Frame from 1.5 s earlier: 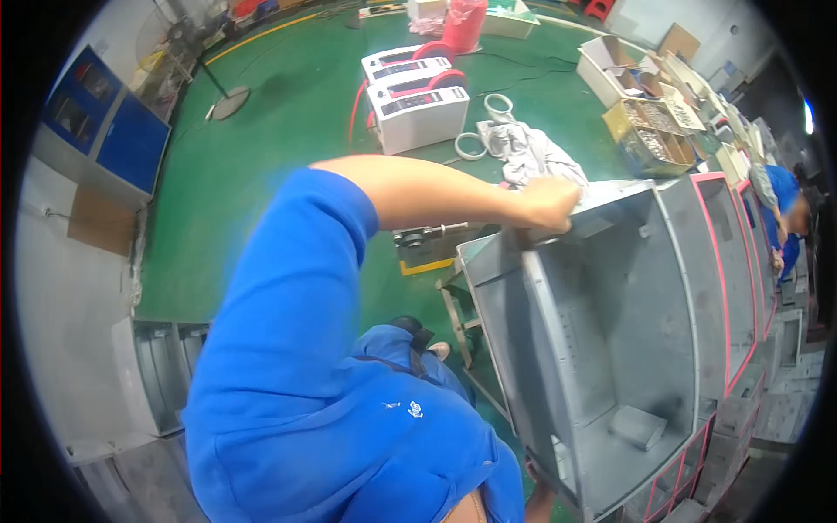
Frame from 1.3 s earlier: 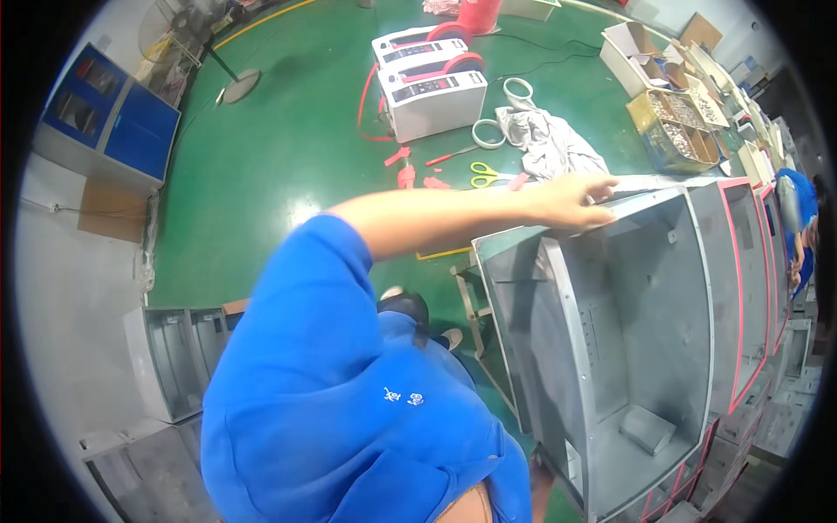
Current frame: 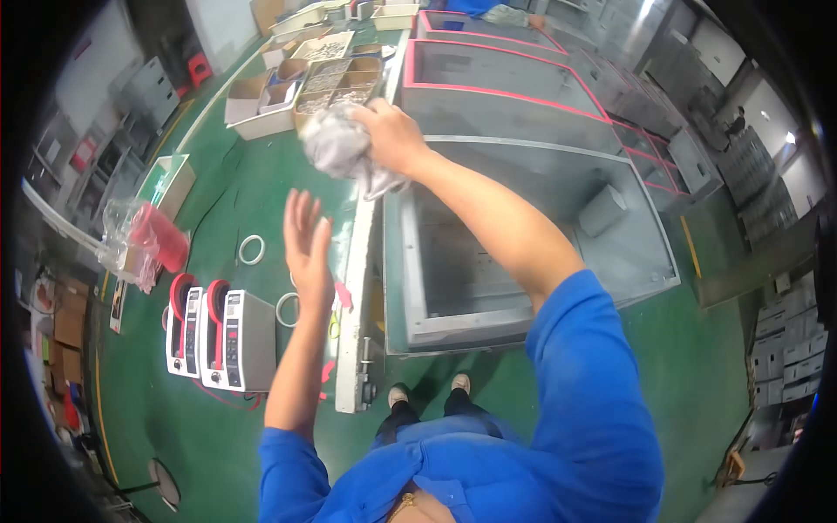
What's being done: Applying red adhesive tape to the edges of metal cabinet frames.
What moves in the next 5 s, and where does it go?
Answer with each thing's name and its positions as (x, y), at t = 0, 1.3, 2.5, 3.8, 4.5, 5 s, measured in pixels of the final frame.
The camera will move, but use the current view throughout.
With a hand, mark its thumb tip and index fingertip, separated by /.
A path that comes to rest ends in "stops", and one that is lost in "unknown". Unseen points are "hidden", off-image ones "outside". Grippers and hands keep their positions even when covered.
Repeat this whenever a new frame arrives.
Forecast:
white cloth rag: (345, 146) (540, 295) (311, 187) stops
red adhesive tape strip: (225, 399) (225, 399) (237, 409) (587, 381) (612, 282) (615, 283)
left hand: (322, 220)/(292, 191) (392, 259)/(390, 227) (216, 386)/(213, 383) (420, 426)/(413, 420) (364, 274)/(360, 277) (377, 291)/(372, 292)
right hand: (361, 143)/(348, 119) (552, 329)/(572, 292) (366, 399)/(364, 392) (665, 332)/(666, 330) (690, 271)/(688, 271) (679, 266)/(676, 266)

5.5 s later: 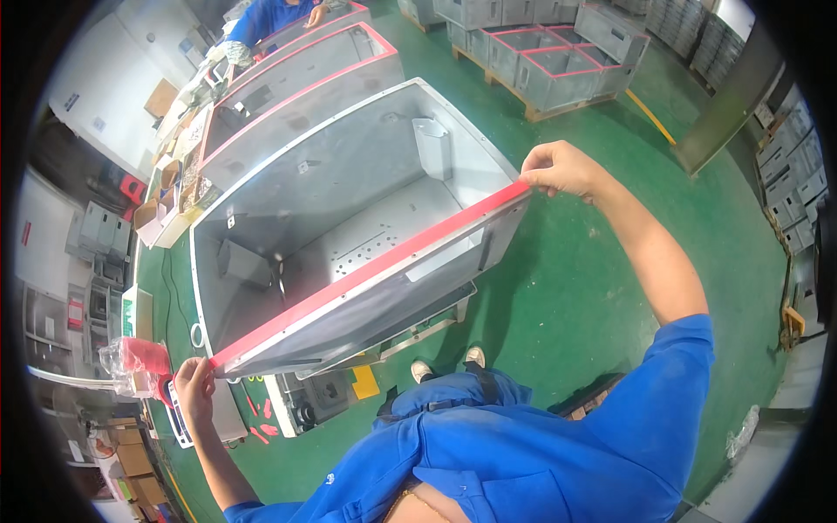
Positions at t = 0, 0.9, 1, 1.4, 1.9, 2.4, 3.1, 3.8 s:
red adhesive tape strip: (373, 268) (379, 270) (379, 271) (382, 270) (379, 271) (371, 279) (349, 293) (353, 291)

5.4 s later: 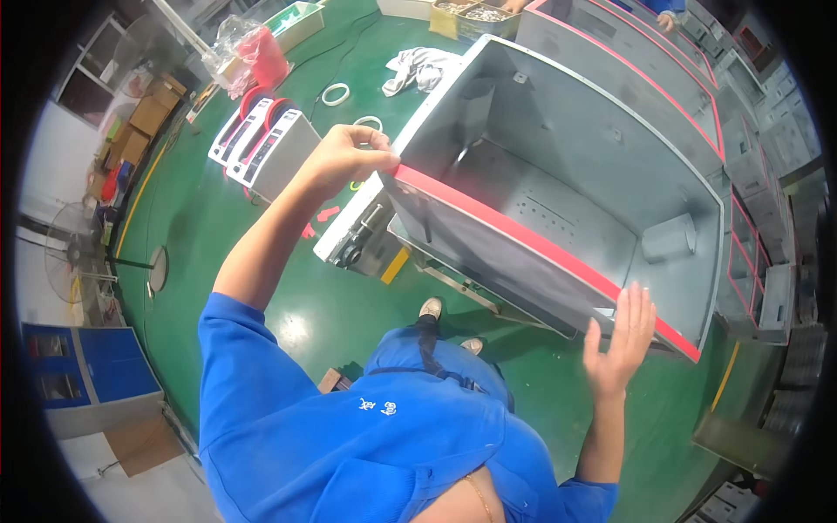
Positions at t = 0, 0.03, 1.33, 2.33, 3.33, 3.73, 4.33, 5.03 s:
gray metal cabinet frame: (556, 203) (556, 203) (556, 203) (556, 203) (556, 203) (591, 225) (554, 286) (569, 266)
red adhesive tape strip: (556, 252) (557, 251) (547, 236) (554, 280) (617, 249) (630, 142) stops
left hand: (391, 162)/(385, 160) (391, 162)/(384, 161) (401, 164)/(395, 163) (371, 163)/(393, 151) (426, 230)/(479, 182) (481, 174)/(506, 154) (387, 349)/(490, 355) (506, 285)/(548, 252)
right hand: (603, 320)/(629, 291) (594, 316)/(620, 285) (506, 262)/(521, 223) (588, 313)/(621, 289) (569, 303)/(603, 302) (433, 320)/(470, 334) (535, 485)/(550, 461) (705, 369)/(694, 352)

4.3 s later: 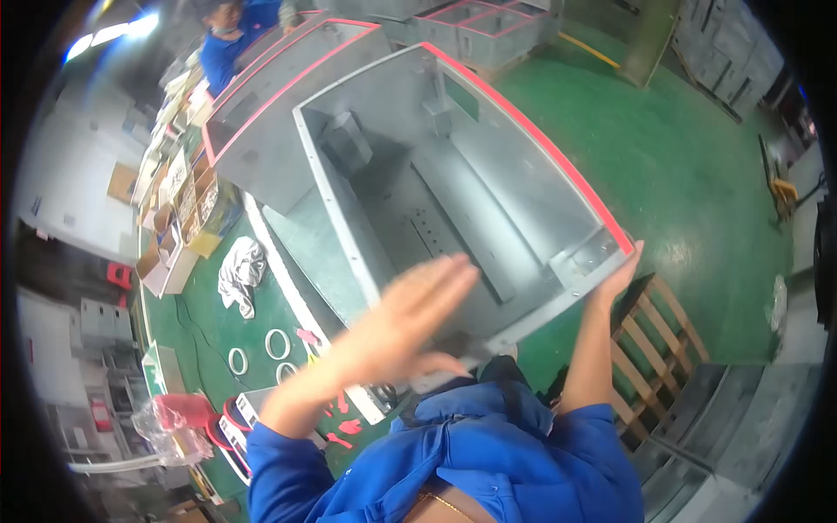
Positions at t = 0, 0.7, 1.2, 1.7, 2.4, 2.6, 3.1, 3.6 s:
gray metal cabinet frame: (458, 209) (441, 192) (413, 211) (410, 192) stops
red adhesive tape strip: hidden hidden hidden (275, 490) (336, 481) (333, 478) (425, 371) (487, 197)
left hand: (453, 368)/(467, 271) (428, 251)/(408, 208) (489, 242)/(443, 190) (290, 475)/(288, 477) (347, 487)/(352, 489) (375, 462)/(373, 458) (386, 430)/(386, 423) (316, 365)/(313, 363)
right hand: (641, 244)/(618, 229) (558, 68)/(541, 78) (477, 55)/(476, 65) (514, 291)/(521, 286) (403, 414)/(395, 407) (363, 459)/(352, 453) (481, 298)/(477, 293) (588, 101)/(591, 103)

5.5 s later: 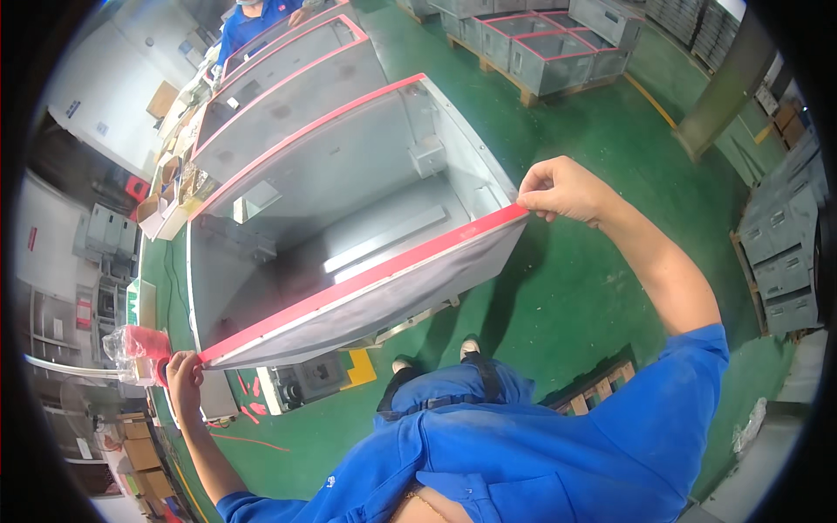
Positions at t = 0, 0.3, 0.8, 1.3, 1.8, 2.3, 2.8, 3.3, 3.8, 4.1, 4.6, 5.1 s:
left hand: (190, 354)/(192, 358) (190, 355)/(191, 358) (189, 356)/(190, 359) (190, 356)/(191, 359) (191, 356)/(191, 358) (196, 355)/(196, 355) (202, 358)/(197, 363) (205, 358)/(200, 360) (207, 356)/(202, 356) stops
right hand: (522, 200)/(525, 202) (520, 200)/(525, 202) (523, 200)/(529, 201) (525, 198)/(531, 200) (529, 195)/(532, 193) (529, 195)/(537, 194) (535, 191)/(541, 191) (542, 190)/(547, 189) (432, 281)/(416, 247) (423, 283)/(397, 254) (404, 291)/(379, 260) (309, 333)/(281, 310)

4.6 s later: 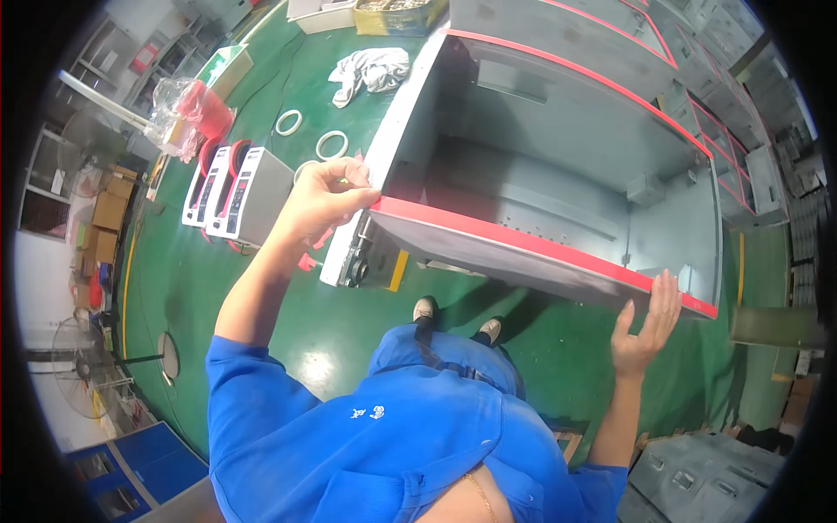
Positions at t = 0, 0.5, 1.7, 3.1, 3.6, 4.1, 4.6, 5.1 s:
gray metal cabinet frame: (543, 177) (543, 177) (543, 177) (554, 191) (581, 197) (582, 189) (549, 172) (478, 162)
red adhesive tape strip: (549, 248) (546, 245) (580, 256) (616, 256) stops
left hand: (374, 195)/(359, 194) (382, 196)/(369, 192) (361, 190)/(349, 191) (339, 207)/(353, 189) (376, 206)/(386, 189) (474, 251)/(470, 224) (377, 252)/(400, 213) (372, 245)/(389, 223)
right hand: (635, 303)/(658, 276) (545, 273)/(553, 236) (531, 270)/(538, 236) (682, 329)/(701, 308) (710, 305)/(715, 290) (735, 263)/(739, 257) (589, 264)/(610, 245) (399, 287)/(415, 271)

